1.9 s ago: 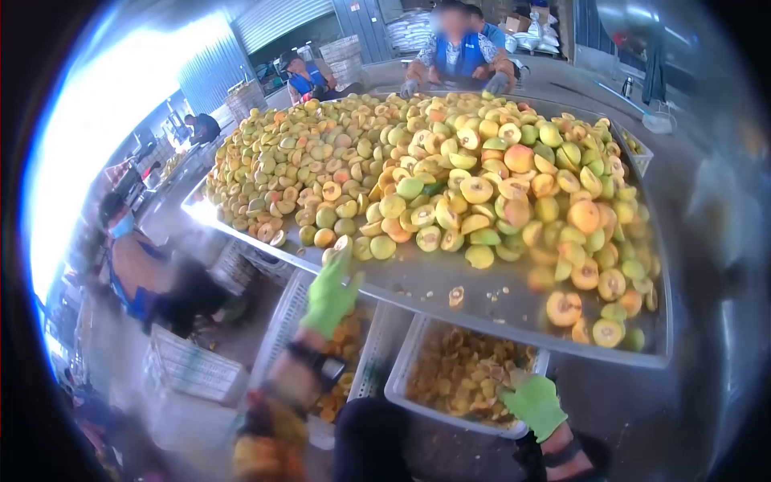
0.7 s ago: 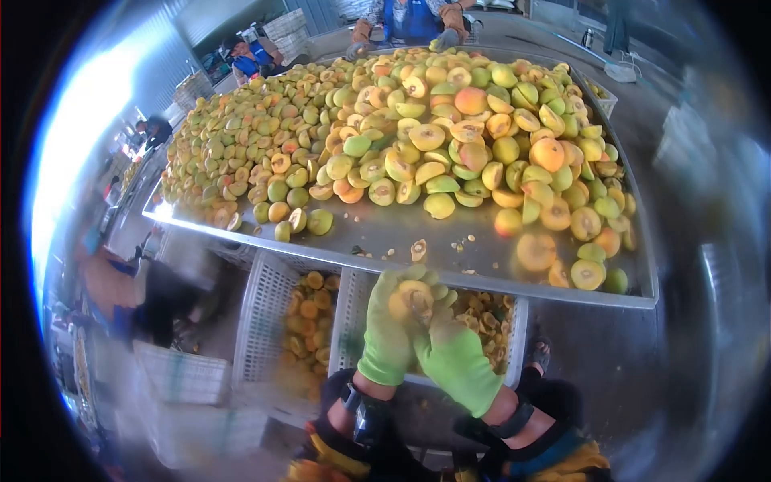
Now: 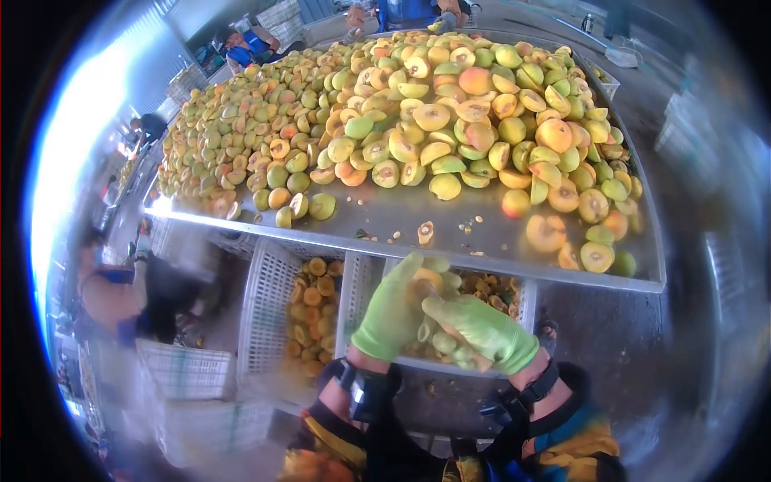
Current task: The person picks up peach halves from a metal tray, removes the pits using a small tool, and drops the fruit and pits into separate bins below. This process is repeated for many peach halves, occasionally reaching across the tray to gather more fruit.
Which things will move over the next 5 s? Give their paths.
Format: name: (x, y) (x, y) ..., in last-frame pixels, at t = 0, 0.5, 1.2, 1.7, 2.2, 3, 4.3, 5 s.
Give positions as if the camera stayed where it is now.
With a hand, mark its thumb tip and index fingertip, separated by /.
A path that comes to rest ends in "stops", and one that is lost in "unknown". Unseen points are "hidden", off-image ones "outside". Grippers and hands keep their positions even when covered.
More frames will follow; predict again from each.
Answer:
small metal pitting tool: (429, 298) (463, 323) (453, 294) (408, 302) (436, 302) (448, 338) hidden (399, 302)
green-skinned peach half: (322, 206) (322, 206) (324, 200) (392, 287) (430, 290) (442, 326) hidden hidden
yellow-green peach half: (299, 206) (299, 206) (299, 206) (299, 206) (299, 206) (299, 206) (292, 195) (390, 270)
left hand: (409, 254)/(437, 262) (380, 269)/(391, 259) (336, 215)/(323, 197) (353, 259)/(400, 239) (391, 272)/(429, 255) (449, 303)/(464, 292) (297, 193)/(285, 188) (383, 260)/(394, 244)
right hand: (431, 295)/(432, 332) (465, 340)/(472, 341) (453, 309)/(467, 308) (406, 322)/(421, 318) (427, 326)/(434, 314) (436, 351)/(442, 360) (455, 331)/(468, 324) (400, 321)/(410, 315)

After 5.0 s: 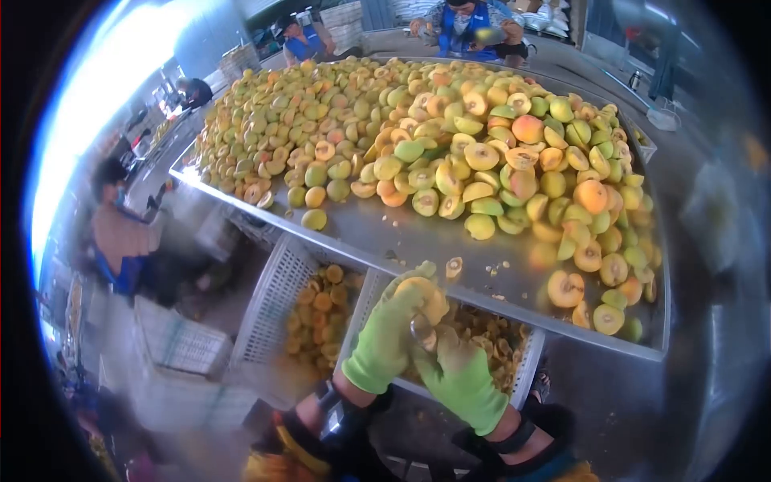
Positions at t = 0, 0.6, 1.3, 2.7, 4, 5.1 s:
small metal pitting tool: (423, 331) (456, 301) (469, 308) hidden hidden (455, 331)
yellow-green peach half: (422, 300) (445, 288) (468, 298) hidden hidden hidden
small yellow-green peach half: (314, 219) (314, 219) (314, 219) (314, 219) hidden (447, 316)
left hand: (420, 290)/(430, 275) (413, 263)/(447, 258) (454, 274)/(474, 281) (507, 371)/(504, 361) unknown
right hand: (420, 349)/(431, 345) (443, 324)/(461, 311) (455, 334)/(457, 321) (482, 380)/(474, 358) unknown

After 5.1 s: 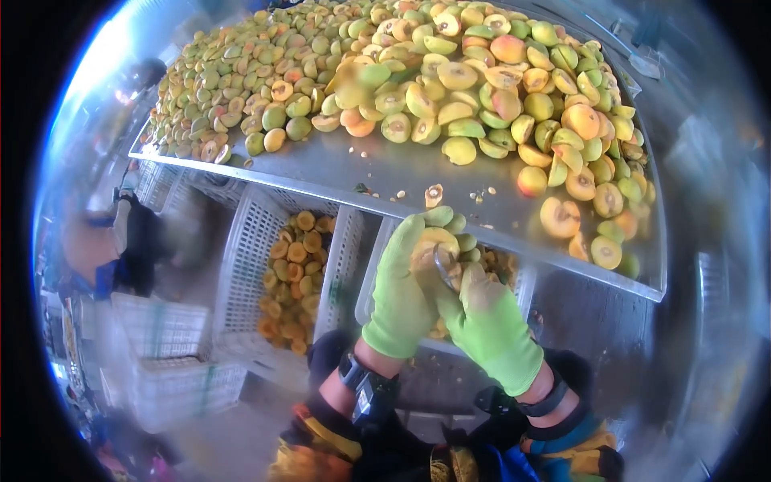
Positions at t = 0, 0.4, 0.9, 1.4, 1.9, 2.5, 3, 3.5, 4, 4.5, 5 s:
small metal pitting tool: (445, 268) (462, 269) (477, 292) (486, 308) (480, 291) (466, 256) (452, 247) (445, 239) (449, 241) (466, 288) (475, 315)
small yellow-green peach half: (434, 251) (457, 254) (502, 274) (361, 227) hidden hidden hidden hidden hidden hidden hidden
large yellow peach half: hidden hidden hidden hidden (417, 86) (427, 208) (438, 238) (433, 225) (438, 225) (441, 256) hidden
left hand: (408, 218)/(445, 213) (456, 219)/(476, 233) (513, 249)/(523, 260) (385, 211)/(388, 205) (431, 95)/(408, 94) (424, 211)/(434, 198) (410, 207)/(445, 209) (404, 197)/(435, 189) (414, 202)/(429, 190) (456, 236)/(467, 235) (356, 173)/(316, 124)
right hand: (442, 291)/(461, 286) (452, 278)/(458, 312) (499, 295)/(483, 321) (490, 330)/(491, 315) (499, 320)/(502, 316) (462, 276)/(470, 261) (442, 267)/(461, 263) (428, 261)/(445, 246) (447, 247)/(434, 289) (478, 303)/(469, 326) (480, 325)/(487, 318)

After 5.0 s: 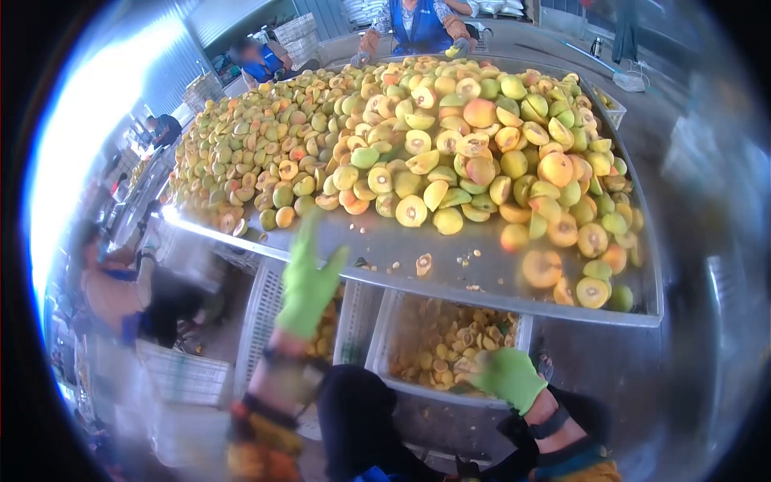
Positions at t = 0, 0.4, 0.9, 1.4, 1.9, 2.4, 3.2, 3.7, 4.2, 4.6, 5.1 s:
small metal pitting tool: (470, 366) (461, 347) (443, 306) (419, 307) (420, 307) (415, 328) (448, 341) (450, 349) hidden hidden hidden
yellow peach half: (411, 211) (421, 224) (428, 305) (412, 297) (406, 296) (403, 315) (449, 321) (454, 336) (447, 343) (459, 345) (472, 347)
left hand: (349, 253)/(314, 213) (424, 226)/(403, 211) (395, 278)/(429, 266) (385, 269)/(410, 263) (378, 276)/(403, 264) (382, 281)/(414, 280) (441, 301)/(451, 303) (452, 311)/(460, 320) (449, 317)/(451, 328) (460, 346)/(463, 344) (469, 347)/(467, 356)
right hand: (474, 375)/(482, 368) (476, 343)/(486, 340) (436, 322)/(452, 319) (409, 333)/(415, 327) (409, 326)/(417, 319) (402, 348)/(407, 342) (439, 348)/(439, 375) (440, 354)/(437, 389) (430, 364)/(434, 391) (432, 372)/(430, 404) (437, 375)/(435, 401)

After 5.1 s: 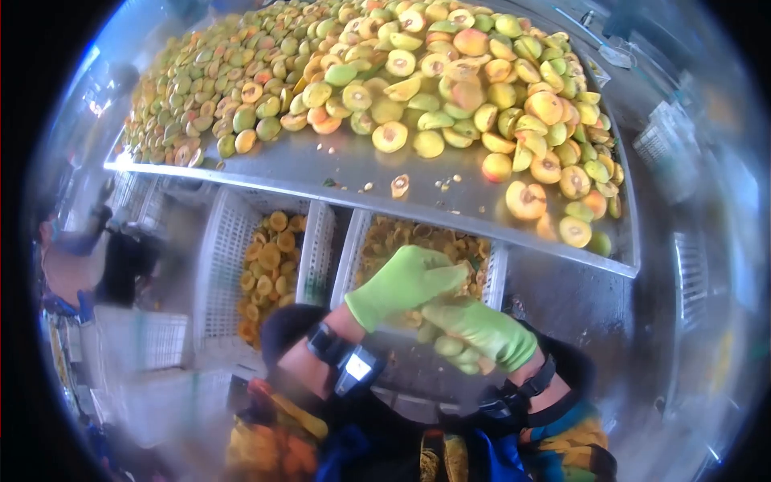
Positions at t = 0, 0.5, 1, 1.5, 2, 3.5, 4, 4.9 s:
small metal pitting tool: hidden hidden (435, 305) (461, 287) hidden (464, 244) (416, 244) (434, 311)
yellow peach half: (461, 275) (461, 285) (383, 237) (290, 262) hidden hidden hidden hidden
orange peach half: (525, 200) (525, 200) (525, 200) (525, 200) (525, 200) (450, 228) (407, 229) (404, 243)
left hand: (459, 274)/(454, 286) (470, 265)/(473, 271) (351, 202)/(392, 203) (313, 275)/(297, 251) (439, 289)/(441, 277) (424, 190)/(462, 199) (382, 195)/(411, 199) (375, 198)/(405, 204)
right hand: (427, 305)/(424, 336) (448, 307)/(441, 337) (421, 325)/(426, 298) (458, 300)/(467, 300) (456, 309)/(458, 306) (454, 261)/(475, 264) (412, 267)/(431, 262) (451, 321)/(443, 359)

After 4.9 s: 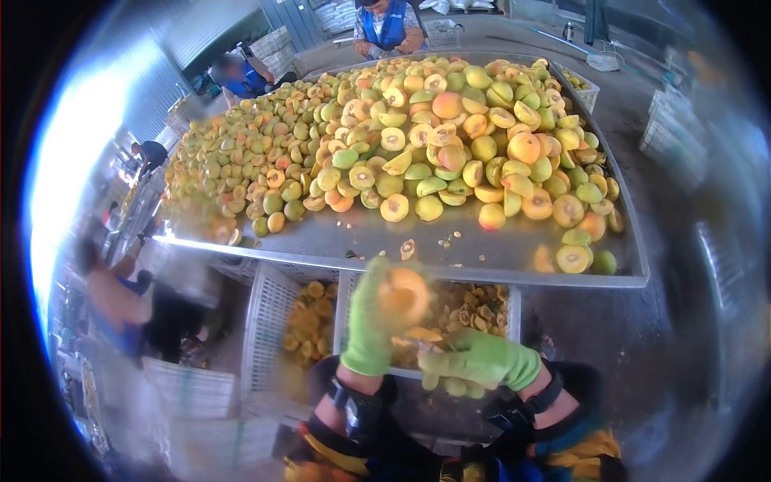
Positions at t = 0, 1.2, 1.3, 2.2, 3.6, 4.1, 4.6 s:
small metal pitting tool: (418, 345) (439, 293) (433, 300) (402, 299) (395, 302) (397, 323) (398, 323)
round yellow peach half: (394, 207) (422, 272) (424, 280) (387, 288) (379, 288) (396, 298) (396, 299)
left hand: (372, 265)/(399, 265) (419, 270)/(426, 253) (418, 281)/(428, 267) (363, 263)/(391, 258) (378, 276)/(381, 261) (376, 267)/(407, 275) (356, 257)/(401, 276)
right hand: (427, 350)/(433, 384) (447, 308)/(450, 289) (447, 315)/(448, 299) (414, 318)/(424, 314) (403, 330)/(410, 319) (390, 343)/(402, 357) (394, 339)/(398, 364)

